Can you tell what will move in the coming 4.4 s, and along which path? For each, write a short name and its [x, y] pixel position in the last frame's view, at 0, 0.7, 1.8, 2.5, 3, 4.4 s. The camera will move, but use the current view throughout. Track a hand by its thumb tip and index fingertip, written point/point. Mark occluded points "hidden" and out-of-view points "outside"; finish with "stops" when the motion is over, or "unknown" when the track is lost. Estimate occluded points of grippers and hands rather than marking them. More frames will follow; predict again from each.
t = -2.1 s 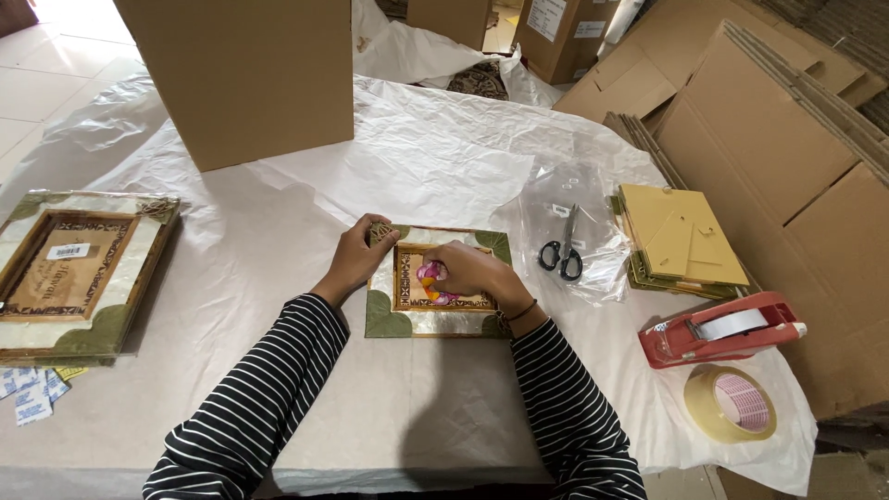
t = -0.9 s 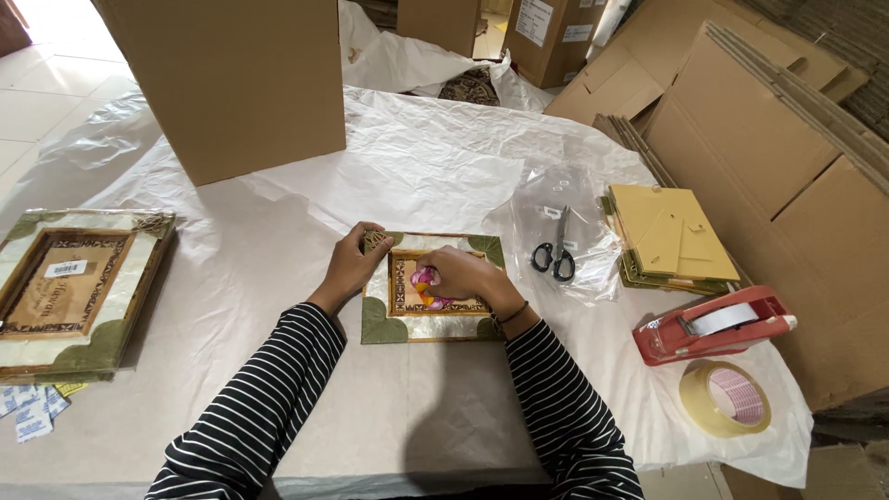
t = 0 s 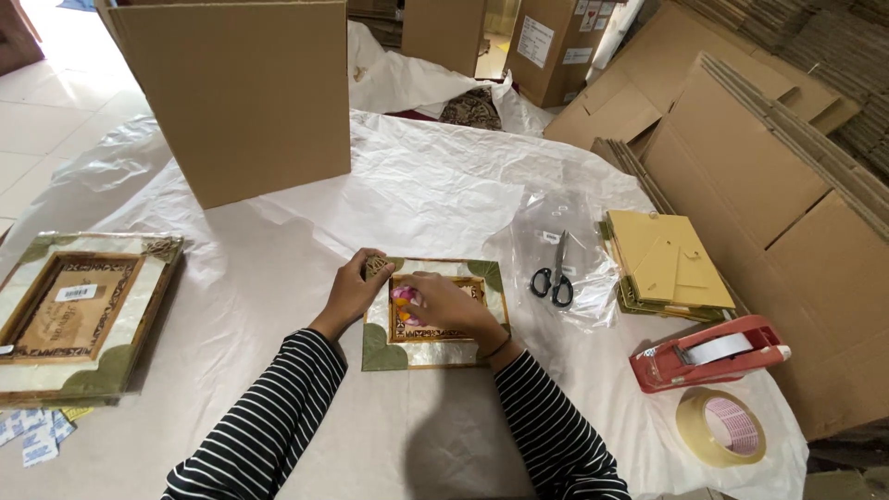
pink and orange multicolored cloth: [407, 304] [419, 288] [427, 294] [446, 323] [477, 272] [498, 311]
right hand: [403, 309]/[395, 289] [422, 296]/[419, 281] [429, 301]/[419, 288] [460, 335]/[449, 336] [476, 279]/[481, 269] [501, 326]/[504, 313]

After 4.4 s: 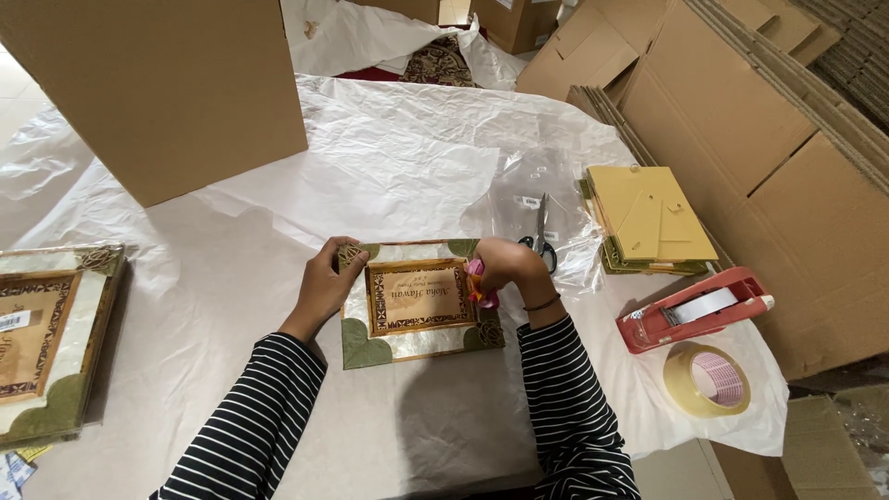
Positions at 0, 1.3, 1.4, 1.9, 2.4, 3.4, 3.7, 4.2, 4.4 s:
pink and orange multicolored cloth: [479, 283] [374, 320] [373, 319] [343, 343] [358, 331] [359, 376] [370, 361] [367, 363] [372, 353]
right hand: [483, 299]/[486, 285] [377, 329]/[362, 317] [377, 324]/[361, 314] [345, 350]/[344, 334] [360, 374]/[343, 344] [379, 377]/[358, 383] [370, 362]/[365, 351] [377, 359]/[363, 364] [385, 352]/[373, 353]

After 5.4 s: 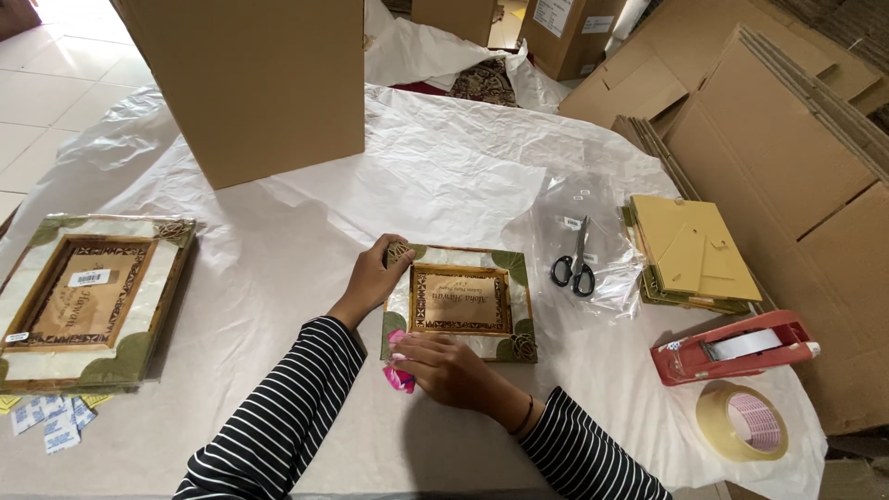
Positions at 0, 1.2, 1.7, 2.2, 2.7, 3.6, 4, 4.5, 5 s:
pink and orange multicolored cloth: [399, 365] [400, 369] [398, 369] [393, 394] [409, 349] [405, 364] [404, 352] [405, 349] [388, 368]
right hand: [408, 365]/[393, 362] [413, 365]/[395, 361] [400, 373]/[395, 363] [397, 389]/[389, 390] [426, 344]/[415, 340] [415, 354]/[412, 354] [413, 351]/[409, 330] [406, 362]/[404, 333] [395, 370]/[383, 354]

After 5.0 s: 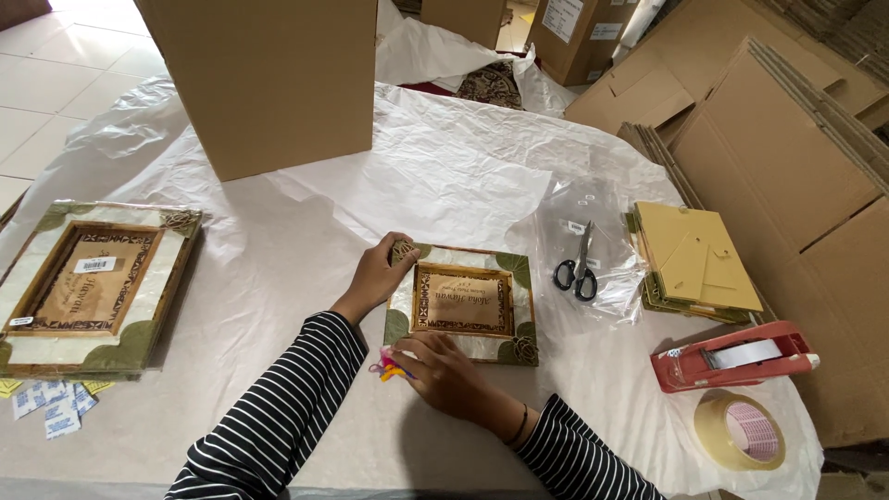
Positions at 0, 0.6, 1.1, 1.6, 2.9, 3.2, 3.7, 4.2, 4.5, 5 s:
pink and orange multicolored cloth: [390, 365] [390, 366] [414, 360] [406, 364] [420, 360] [420, 373] [433, 336] [409, 366] [417, 352] [407, 355]
right hand: [398, 368]/[386, 351] [397, 372]/[386, 354] [419, 359]/[415, 353] [410, 369]/[405, 359] [423, 362]/[426, 360] [425, 377]/[430, 371] [439, 340]/[435, 334] [412, 368]/[416, 368] [424, 353]/[420, 351] [420, 354]/[426, 362]

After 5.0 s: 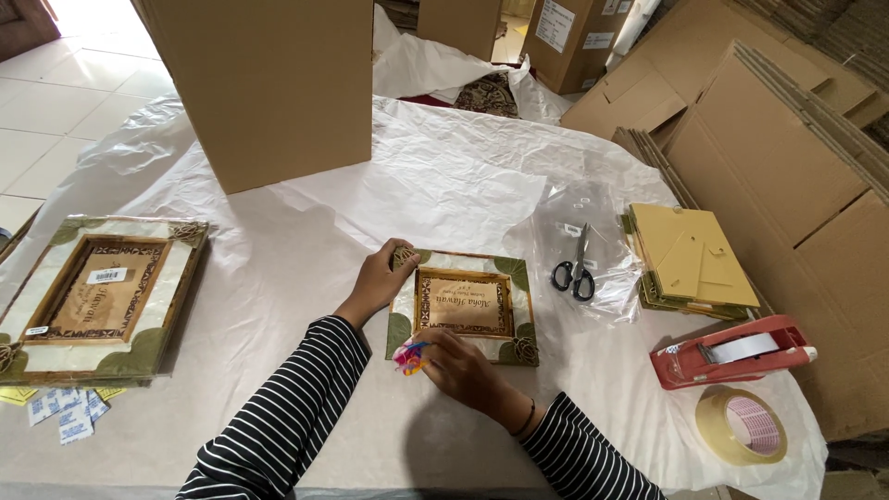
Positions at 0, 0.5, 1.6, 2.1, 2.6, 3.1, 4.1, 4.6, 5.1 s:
pink and orange multicolored cloth: [410, 357] [398, 354] [398, 334] [416, 350] [450, 311] [435, 315] [448, 308] [437, 332] [459, 296]
right hand: [422, 355]/[428, 363] [416, 353]/[397, 341] [409, 350]/[394, 324] [421, 354]/[414, 346] [458, 315]/[458, 314] [427, 352]/[428, 310] [442, 327]/[443, 290] [433, 344]/[430, 330] [459, 309]/[458, 294]

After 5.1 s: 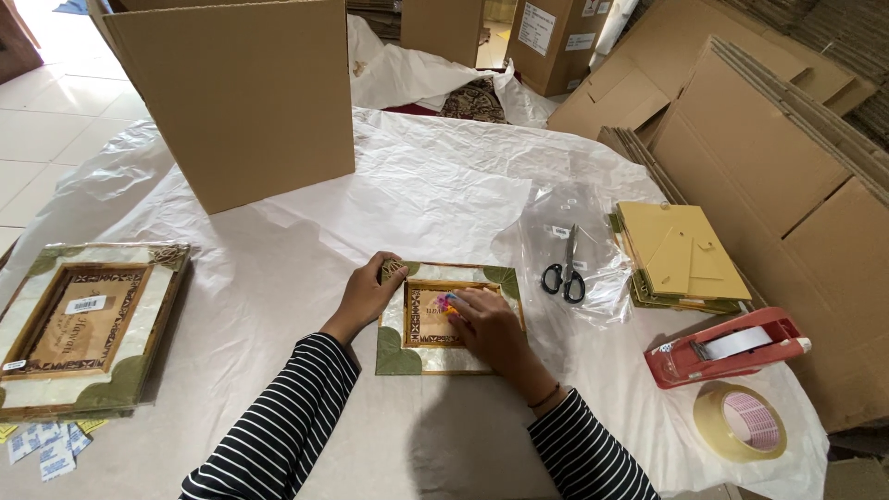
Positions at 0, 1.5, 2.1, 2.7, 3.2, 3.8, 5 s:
pink and orange multicolored cloth: [449, 306] [455, 301] [424, 336] [464, 300] [438, 328] [447, 318] [478, 315]
right hand: [449, 319]/[448, 304] [459, 315]/[457, 300] [421, 346]/[419, 330] [467, 312]/[469, 299] [439, 334]/[443, 327] [448, 327]/[453, 321] [475, 322]/[485, 318]

